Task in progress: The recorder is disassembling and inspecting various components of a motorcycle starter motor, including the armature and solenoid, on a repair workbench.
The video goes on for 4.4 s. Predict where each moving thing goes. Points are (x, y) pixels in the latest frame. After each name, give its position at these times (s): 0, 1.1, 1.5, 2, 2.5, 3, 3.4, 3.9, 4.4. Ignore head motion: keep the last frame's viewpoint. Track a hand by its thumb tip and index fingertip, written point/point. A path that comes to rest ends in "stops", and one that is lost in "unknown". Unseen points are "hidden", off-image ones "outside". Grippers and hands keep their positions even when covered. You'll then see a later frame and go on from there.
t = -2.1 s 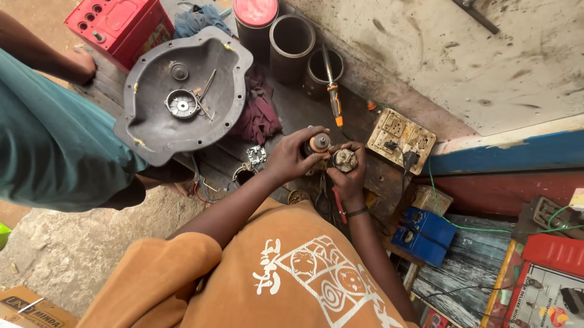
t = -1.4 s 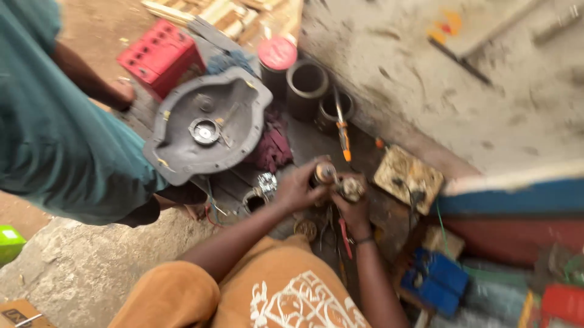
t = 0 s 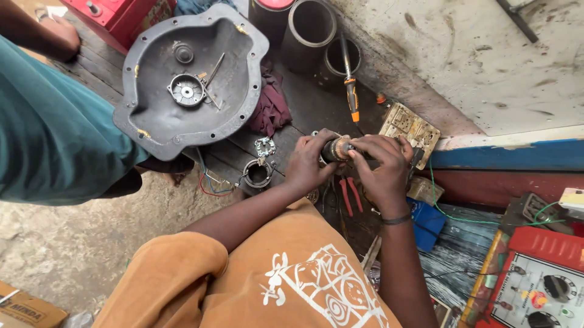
starter motor with exposed armature and solenoid: (336, 150) (344, 147) (350, 145) (352, 147) (339, 147) (349, 150) (356, 155) (346, 153) (348, 147)
left hand: (341, 164)/(336, 137) (347, 161)/(348, 127) (352, 157)/(357, 122) (354, 157)/(357, 122) (339, 149)/(328, 124) (351, 151)/(344, 125) (356, 163)/(358, 133) (348, 154)/(349, 132) (345, 160)/(348, 130)
right hand: (351, 153)/(353, 145) (347, 151)/(356, 134) (361, 149)/(373, 131) (366, 148)/(382, 126) (367, 165)/(388, 146) (356, 159)/(373, 148) (354, 164)/(371, 149) (349, 166)/(364, 153) (349, 161)/(366, 147)

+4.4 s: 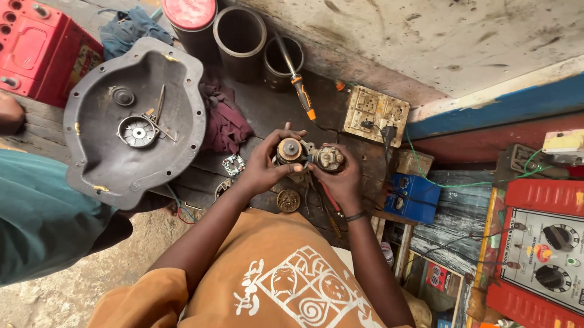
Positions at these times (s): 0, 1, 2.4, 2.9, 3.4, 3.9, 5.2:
starter motor with exposed armature and solenoid: (304, 155) (306, 157) (297, 155) (292, 162) (298, 164) (297, 168) (294, 170)
left hand: (301, 171)/(297, 140) (310, 177)/(302, 131) (291, 187)/(277, 142) (292, 187)/(276, 145) (293, 182)/(281, 148) (292, 190)/(281, 160) (290, 189)/(276, 163)
right hand: (310, 167)/(323, 148) (305, 172)/(318, 152) (282, 170)/(288, 147) (279, 183)/(275, 156) (290, 175)/(287, 157) (287, 181)/(284, 164) (286, 180)/(284, 166)

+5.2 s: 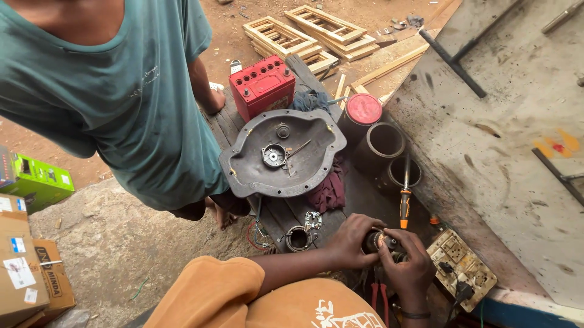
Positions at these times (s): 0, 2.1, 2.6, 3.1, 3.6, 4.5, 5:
starter motor with exposed armature and solenoid: (381, 243) (418, 252) stops
wooden tool drawer with metal handle: (262, 230) (281, 228) (283, 243) (270, 239) (262, 237) (271, 217) (271, 217)
left hand: (376, 253)/(379, 226) (261, 215)/(280, 229) (246, 246)/(260, 260) (222, 245)/(235, 263) (219, 248)/(226, 264) (253, 258)/(243, 257) (333, 247)/(327, 250)
right hand: (381, 243)/(388, 231) outside outside (297, 295)/(297, 293) (273, 268)/(271, 263) (309, 267)/(313, 267) (336, 250)/(340, 236)

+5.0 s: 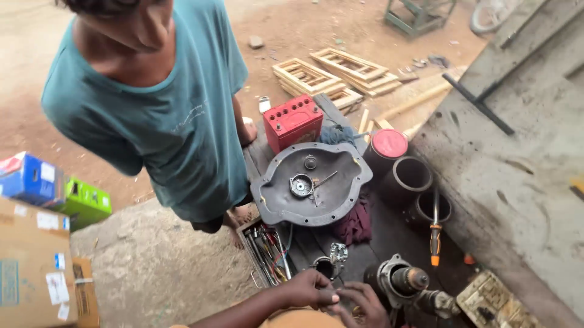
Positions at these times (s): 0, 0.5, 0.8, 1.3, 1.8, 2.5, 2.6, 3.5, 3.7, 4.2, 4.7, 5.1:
starter motor with exposed armature and solenoid: (410, 284) (410, 284) (417, 285) (418, 284) (421, 294) (409, 290) (412, 288) (412, 285) (411, 293) (412, 294) (417, 292) (407, 298)
left hand: (338, 296)/(332, 298) (347, 300)/(354, 315) (402, 307)/(403, 273) (421, 298)/(436, 276) (419, 310)/(429, 285) (405, 301)/(424, 281) (417, 300)/(426, 275) (417, 290)/(422, 269) (412, 305)/(423, 281) (408, 306)/(427, 283) (415, 307)/(431, 280) (396, 301)/(420, 287)
right hand: (341, 300)/(346, 284) (365, 323)/(362, 305) (446, 298)/(443, 281) (422, 287)/(425, 276) (427, 297)/(428, 284) (416, 300)/(415, 288) (417, 290)/(419, 279) (416, 286)/(425, 281) (417, 307)/(419, 292) (419, 309)/(419, 296) (420, 299)/(424, 292) (404, 310)/(412, 300)

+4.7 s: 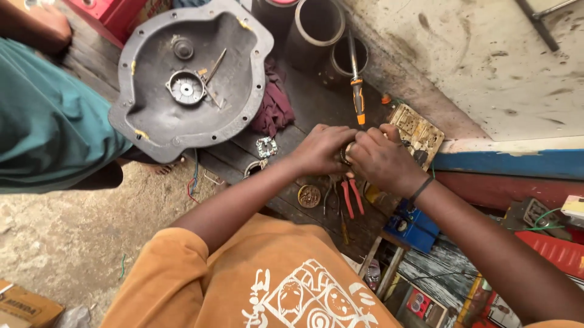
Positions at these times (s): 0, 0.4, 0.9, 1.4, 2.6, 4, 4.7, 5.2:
starter motor with exposed armature and solenoid: (348, 154) (340, 165) (341, 161) (343, 153) (333, 152) (341, 163) (346, 161) (350, 162)
left hand: (349, 169)/(357, 138) (331, 172)/(349, 149) (340, 174)/(348, 147) (351, 164)/(346, 138) (336, 163)/(346, 137) (342, 178)/(353, 152) (347, 170)/(352, 145) (347, 175)/(357, 149)
right hand: (352, 161)/(354, 154) (341, 179)/(345, 167) (345, 173)/(349, 165) (348, 156)/(353, 150) (343, 163)/(341, 151) (348, 179)/(347, 161) (350, 181)/(352, 160) (354, 177)/(356, 163)

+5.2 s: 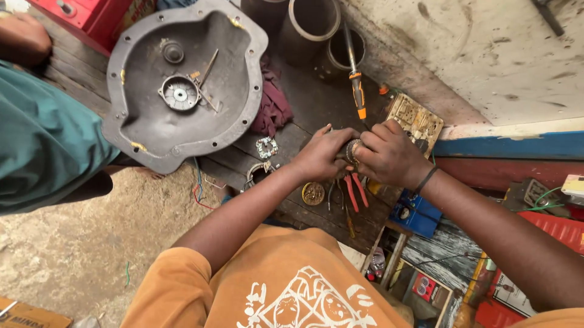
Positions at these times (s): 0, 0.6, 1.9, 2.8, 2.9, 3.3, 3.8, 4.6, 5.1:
starter motor with exposed armature and solenoid: (352, 152) (354, 149) (348, 146) (346, 148) (345, 146) (346, 145) (342, 146) (359, 158) (352, 156)
left hand: (351, 166)/(359, 138) (347, 160)/(354, 133) (337, 149)/(346, 121) (344, 155)/(347, 121) (348, 158)/(352, 127) (348, 160)/(350, 124) (344, 160)/(349, 128) (350, 169)/(362, 139) (350, 170)/(362, 141)
right hand: (357, 168)/(359, 153) (363, 168)/(362, 154) (350, 161)/(351, 146) (352, 155)/(349, 144) (356, 156)/(350, 144) (354, 156)/(358, 152) (354, 159)/(349, 147) (366, 169)/(362, 160) (364, 165)/(361, 158)

